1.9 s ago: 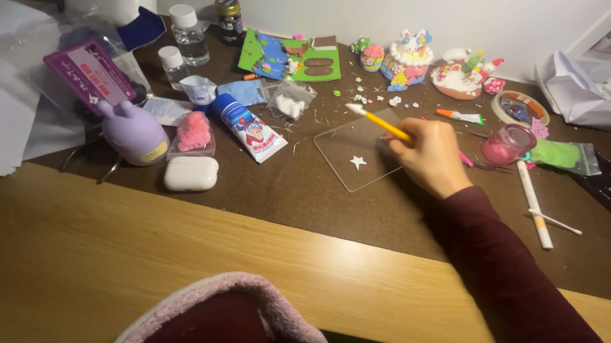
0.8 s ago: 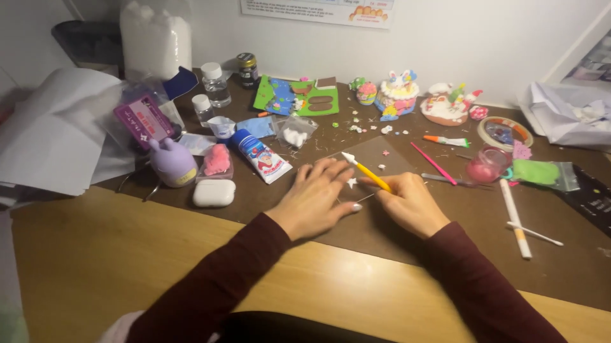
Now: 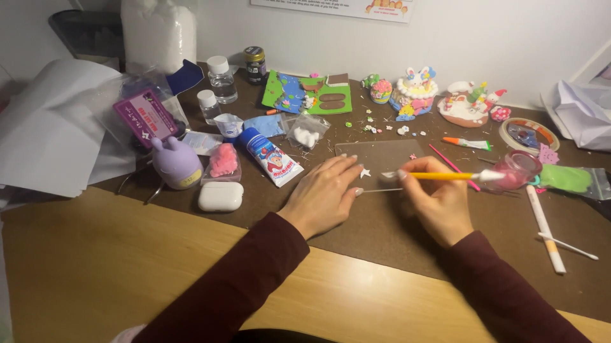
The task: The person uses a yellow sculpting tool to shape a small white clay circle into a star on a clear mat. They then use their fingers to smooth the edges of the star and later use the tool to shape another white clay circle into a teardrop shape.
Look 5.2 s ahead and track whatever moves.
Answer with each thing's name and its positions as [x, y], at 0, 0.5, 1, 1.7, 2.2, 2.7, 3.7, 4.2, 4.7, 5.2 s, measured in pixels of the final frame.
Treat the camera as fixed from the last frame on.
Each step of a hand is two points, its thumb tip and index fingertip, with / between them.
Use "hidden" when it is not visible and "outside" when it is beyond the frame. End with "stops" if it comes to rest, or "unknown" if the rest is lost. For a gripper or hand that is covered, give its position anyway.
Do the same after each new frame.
yellow sculpting tool: [442, 176] [417, 199] [414, 202] [417, 202] [422, 199] [426, 197] [425, 196] [423, 195] [429, 196] [436, 195]
right hand: [402, 174]/[401, 168] [387, 190]/[384, 184] [385, 192]/[384, 189] [388, 191]/[386, 188] [390, 189]/[388, 186] [393, 189]/[389, 184] [393, 189]/[386, 184] [392, 189]/[386, 185] [397, 190]/[389, 187] [403, 185]/[395, 180]

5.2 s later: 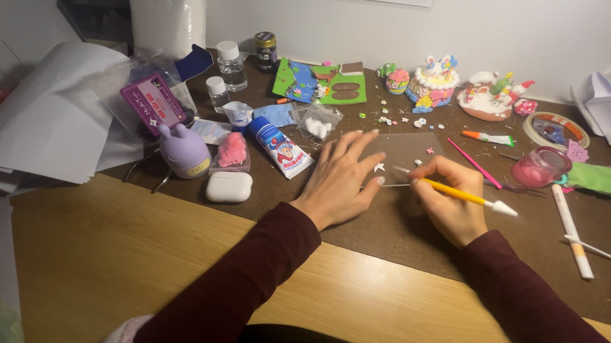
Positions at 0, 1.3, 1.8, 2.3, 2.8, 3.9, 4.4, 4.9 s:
yellow sculpting tool: [454, 192] [466, 170] [477, 160] [480, 158] [521, 153] [502, 155] [503, 155] [512, 152]
left hand: [378, 181]/[383, 160] [374, 179]/[373, 161] [380, 184]/[385, 164] [384, 180]/[387, 175] [413, 148]/[411, 150] [400, 144]/[378, 156] [389, 153]/[389, 157] [398, 164]/[396, 167]
right hand: [419, 181]/[411, 176] [428, 156]/[414, 148] [440, 147]/[424, 143] [447, 143]/[430, 138] [503, 131]/[477, 125] [483, 136]/[458, 134] [480, 137]/[458, 134] [490, 135]/[466, 133]

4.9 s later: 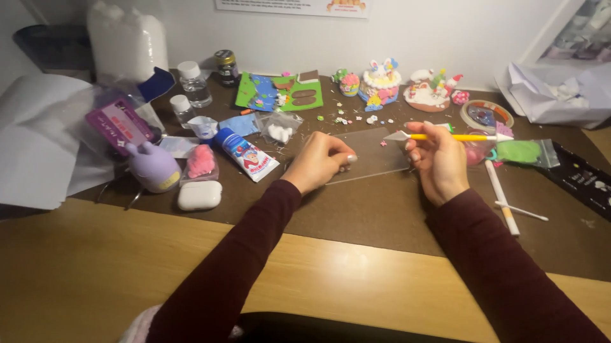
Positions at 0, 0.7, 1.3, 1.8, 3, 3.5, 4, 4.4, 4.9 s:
left hand: [353, 158]/[353, 161] [360, 161]/[362, 152] [358, 158]/[359, 153] [352, 133]/[346, 156] [355, 153]/[355, 154] [348, 147]/[349, 153] [353, 145]/[352, 155] [349, 149]/[355, 146] [358, 155]/[352, 153]

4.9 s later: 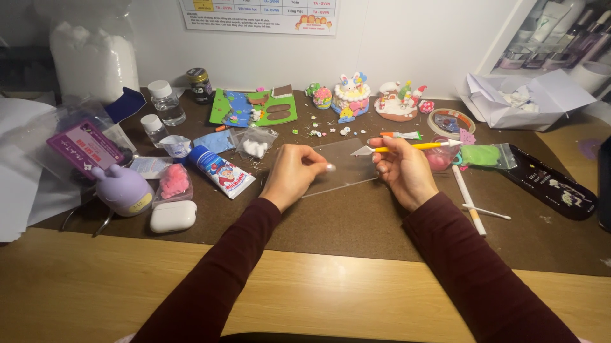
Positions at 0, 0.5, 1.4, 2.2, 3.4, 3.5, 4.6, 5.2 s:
yellow sculpting tool: [408, 147] [411, 145] [414, 181] [387, 186] stops
left hand: [330, 166]/[325, 165] [336, 167]/[325, 170] [326, 166]/[333, 159] [307, 163]/[314, 144] [299, 169]/[296, 158] [300, 169]/[296, 159] [299, 166]/[296, 162] [298, 166]/[293, 166]
right hand: [385, 137]/[371, 141] [385, 134]/[373, 142] [407, 177]/[420, 188] [338, 175]/[329, 171] [328, 192]/[327, 183] [322, 192]/[321, 179] [314, 188]/[318, 164] [312, 194]/[314, 173]

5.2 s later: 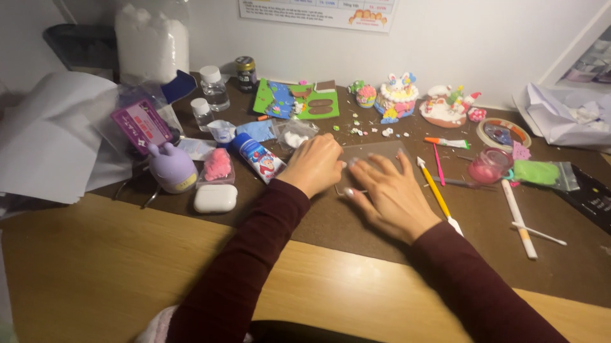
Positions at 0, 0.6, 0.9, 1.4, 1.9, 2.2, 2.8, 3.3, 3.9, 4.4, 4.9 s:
small pink glass jar: [490, 166] [490, 166] [490, 166] [489, 162] [366, 159] [371, 163] [371, 166] [370, 170] [371, 166] [372, 166] [373, 172]
left hand: [339, 163]/[333, 162] [337, 159]/[331, 163] [338, 160]/[332, 163] [336, 159]/[341, 153] [343, 145]/[366, 123] [362, 152]/[367, 145] [367, 154]/[360, 158] [368, 155]/[362, 159] [367, 153]/[364, 158] [367, 148]/[370, 150] [367, 150]/[371, 149]
right hand: [351, 192]/[354, 171] [362, 194]/[355, 170] [410, 170]/[408, 127] [473, 164]/[497, 142] [360, 169]/[368, 135] [361, 176]/[364, 150] [360, 175]/[364, 159] [357, 175]/[368, 166] [359, 175]/[367, 162] [357, 173]/[367, 158] [357, 177]/[363, 165]

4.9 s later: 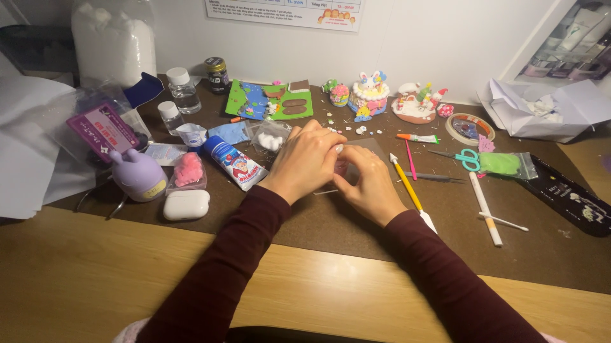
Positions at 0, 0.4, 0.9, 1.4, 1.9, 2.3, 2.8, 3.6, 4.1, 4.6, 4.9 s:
left hand: [338, 148]/[343, 147] [338, 149]/[343, 147] [338, 148]/[342, 145] [337, 147]/[343, 144] [338, 149]/[342, 145] [337, 149]/[343, 144] [337, 146]/[343, 143] [317, 145]/[340, 137] [316, 159]/[334, 155] stops
right hand: [330, 175]/[336, 163] [331, 175]/[337, 164] [330, 175]/[336, 164] [332, 174]/[339, 163] [331, 172]/[338, 161] [332, 171]/[337, 160] [330, 173]/[334, 160] [338, 168]/[343, 150] stops

